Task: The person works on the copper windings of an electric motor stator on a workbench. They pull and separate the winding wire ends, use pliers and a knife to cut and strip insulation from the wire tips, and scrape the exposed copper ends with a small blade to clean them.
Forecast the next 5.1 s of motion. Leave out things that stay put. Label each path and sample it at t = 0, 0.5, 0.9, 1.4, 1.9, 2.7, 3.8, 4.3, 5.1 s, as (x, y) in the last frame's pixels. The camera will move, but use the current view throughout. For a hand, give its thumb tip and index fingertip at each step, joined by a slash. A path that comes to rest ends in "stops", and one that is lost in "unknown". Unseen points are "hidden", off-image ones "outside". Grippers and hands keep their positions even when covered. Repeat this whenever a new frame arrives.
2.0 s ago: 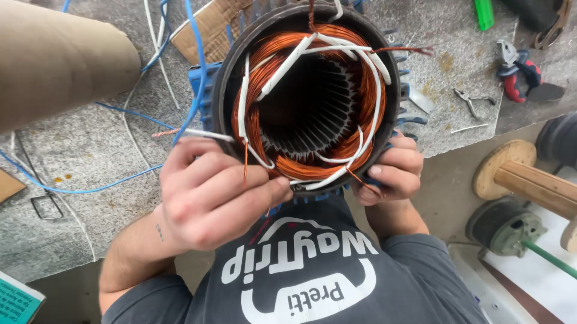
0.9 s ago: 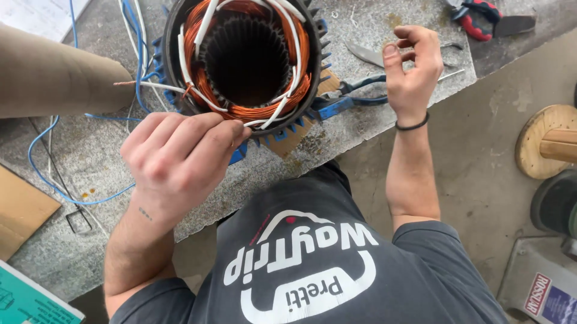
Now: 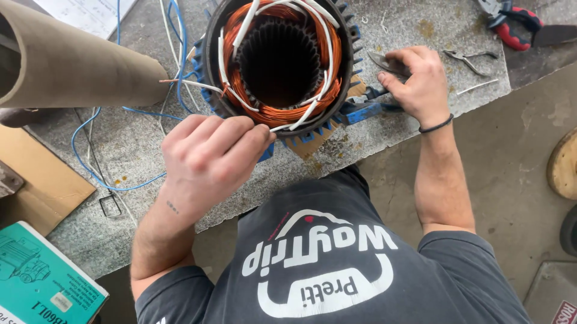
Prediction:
blue motor stator with copper windings: (278, 63) (273, 54) (276, 56) (270, 54) (266, 57) (243, 70) (237, 69) (252, 78) (261, 89)
small steel needle-nose pliers: (467, 59) (467, 59) (467, 59) (467, 63) (357, 123) (281, 140) (308, 102) (311, 121) (327, 109)
left hand: (271, 133)/(259, 137) (273, 121)/(261, 115) (270, 120)/(260, 113) (274, 126)/(259, 122) (276, 117)/(258, 118) (263, 122)/(246, 119) (259, 118)/(242, 120) (257, 129)/(246, 126) (262, 136)/(247, 143)
right hand: (382, 77)/(389, 59) (500, 70)/(505, 56) (485, 91)/(499, 69) (473, 80)/(484, 69) (385, 133)/(392, 108) (311, 135)/(351, 140) (333, 109)/(359, 97) (327, 120)/(362, 117) (325, 118)/(366, 104)

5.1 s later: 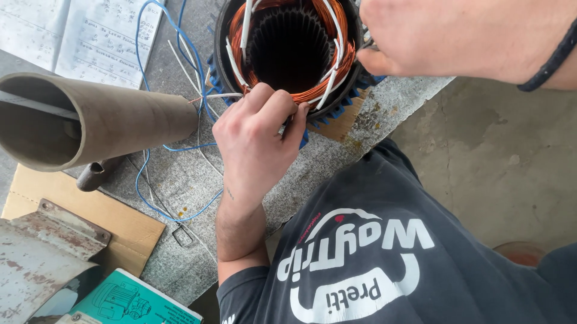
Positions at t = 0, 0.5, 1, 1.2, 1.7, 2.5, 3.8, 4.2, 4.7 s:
blue motor stator with copper windings: (288, 50) (293, 39) (267, 6) outside (268, 10) (255, 42) (309, 62) (357, 59) (380, 71)
small steel needle-nose pliers: (370, 43) (398, 29) (457, 78) (426, 57) (381, 62) (372, 65) (381, 34) (392, 39) (426, 12)
left hand: (304, 103)/(290, 115) (306, 103)/(291, 110) (312, 95)/(296, 103) (316, 95)/(300, 103) (326, 102)/(303, 110) (324, 100)/(296, 109) (329, 110)/(320, 98) (341, 107)/(336, 95) (344, 97)/(340, 88)
right hand: (371, 61)/(418, 23) (408, 39)/(445, 20) (473, 91)/(479, 48) (446, 66)/(447, 23) (397, 65)/(415, 24) (390, 78)/(442, 40) (410, 25)/(415, 24) (411, 28)/(414, 27) (463, 13)/outside

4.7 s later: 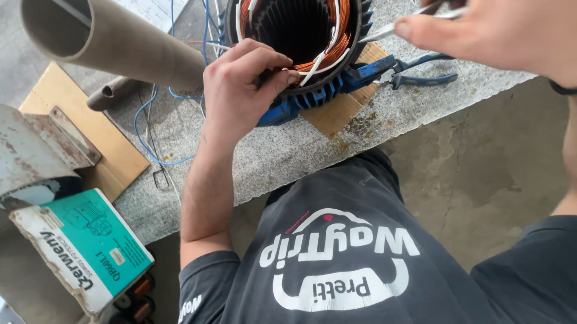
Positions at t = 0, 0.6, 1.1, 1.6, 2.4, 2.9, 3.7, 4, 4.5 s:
blue motor stator with copper windings: (293, 31) (276, 37) (276, 37) (276, 37) (248, 38) (298, 7) (238, 66) stops
small steel needle-nose pliers: (391, 30) (480, 43) (486, 17) outside stops
blue-handled side cutters: (418, 72) (418, 72) (418, 72) (418, 72) (418, 72) (418, 72) (479, 42) (376, 133) (284, 141)
long blue insulated wire: (149, 151) (173, 164) (184, 162) (198, 157) (199, 166) (193, 168) (192, 165) (196, 166) (187, 164)
left hand: (290, 72)/(285, 60) (249, 129)/(235, 110) (254, 122)/(247, 120) (219, 125)/(220, 106) (218, 117)/(204, 116) (231, 131)/(226, 127) (223, 135)/(220, 137) (233, 133)/(222, 126) (228, 130)/(222, 134)
right hand: (418, 38)/(457, 33) (482, 47)/(490, 42) (486, 26)/(500, 18) (475, 45)/(476, 34) (436, 35)/outside outside (505, 28)/(484, 5) (358, 161)/(351, 138) (283, 167)/(267, 147)

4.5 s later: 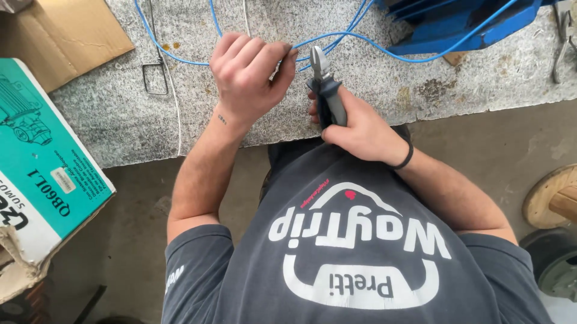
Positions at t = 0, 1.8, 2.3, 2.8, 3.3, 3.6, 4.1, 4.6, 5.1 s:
blue-handled side cutters: (325, 92) (376, 120) (405, 113) (426, 89) (452, 77) (449, 79) (414, 85) stops
long blue insulated wire: (167, 54) hidden hidden (271, 79) (173, 33) stops
right hand: (328, 130)/(313, 93) (384, 130)/(378, 107) (404, 120)/(402, 97) (414, 105)/(428, 73) (447, 84)/(462, 59) (447, 80)/(459, 64) (549, 64)/(572, 52) outside outside

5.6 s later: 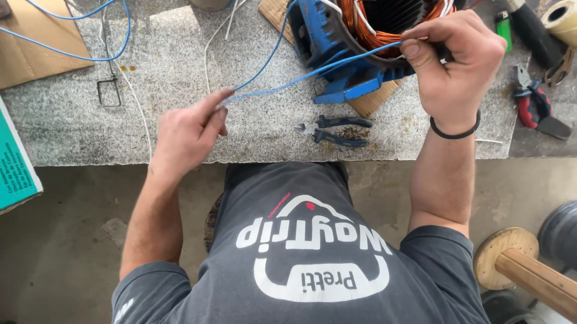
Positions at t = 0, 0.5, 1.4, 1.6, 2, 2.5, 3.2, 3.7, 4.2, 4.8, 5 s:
blue motor stator with copper windings: (379, 27) (379, 27) (379, 27) (379, 27) (379, 27) (379, 27) (383, 17) (389, 39) (389, 39) (381, 28) (426, 46)
blue-handled side cutters: (337, 131) (337, 131) (337, 131) (337, 131) (337, 131) (337, 131) (337, 131) (324, 149) (339, 162) (467, 121) (470, 115)
short blue insulated wire: (275, 50) (275, 50) (203, 40) (185, 38) (169, 11) outside stops
left hand: (225, 116)/(230, 99) (314, 113)/(316, 88) outside outside outside (279, 49)/(269, 15) (318, 103)/(294, 9) (293, 125)/(284, 102) (332, 81)/(347, 49) (341, 57)/(338, 41) (371, 98)/(382, 59)
right hand: (406, 44)/(411, 39) (401, 36)/(405, 33) (417, 114)/(415, 113) (399, 142)/(398, 139) (378, 135)/(378, 134) (410, 113)/(424, 97) (426, 110)/(442, 63) (345, 169)/(372, 146) (342, 182)/(363, 158) (469, 142)/(491, 141) (470, 130)/(495, 130)

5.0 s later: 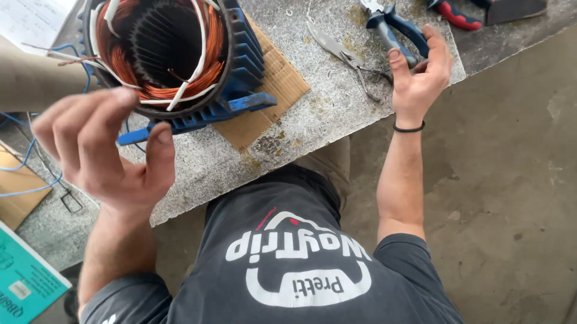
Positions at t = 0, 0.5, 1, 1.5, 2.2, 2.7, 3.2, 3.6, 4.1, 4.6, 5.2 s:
blue motor stator with copper windings: (167, 50) (188, 78) (116, 32) (131, 20) (178, 33) stops
blue-handled side cutters: (395, 31) (371, 12) (371, 12) (371, 12) (371, 12) (371, 12) (371, 12) (371, 12) (371, 12) hidden hidden
small steel knife blade: (326, 42) (326, 42) (326, 42) (326, 42) (281, 16) (204, 21) (118, 110) (121, 107) (108, 82) (137, 64) (124, 32)
left hand: (162, 116)/(124, 90) (160, 89)/(132, 87) (169, 93)/(153, 86) (175, 82)/(169, 68) (210, 69)/(197, 73) (224, 84)/(243, 88) (218, 97)/(234, 95) (216, 103)/(233, 99) (220, 104)/(239, 105) (225, 102)/(241, 101) (219, 77)/(215, 92)
right hand: (388, 50)/(423, 29) (353, 84)/(360, 69) (321, 73)/(322, 62) (339, 31)/(340, 18) (310, 31)/(316, 18) (269, 12)/(242, 5) (194, 56)/(169, 79) (199, 60)/(173, 80) (191, 47)/(163, 61) (208, 42)/(183, 56) (191, 13)/(191, 12)

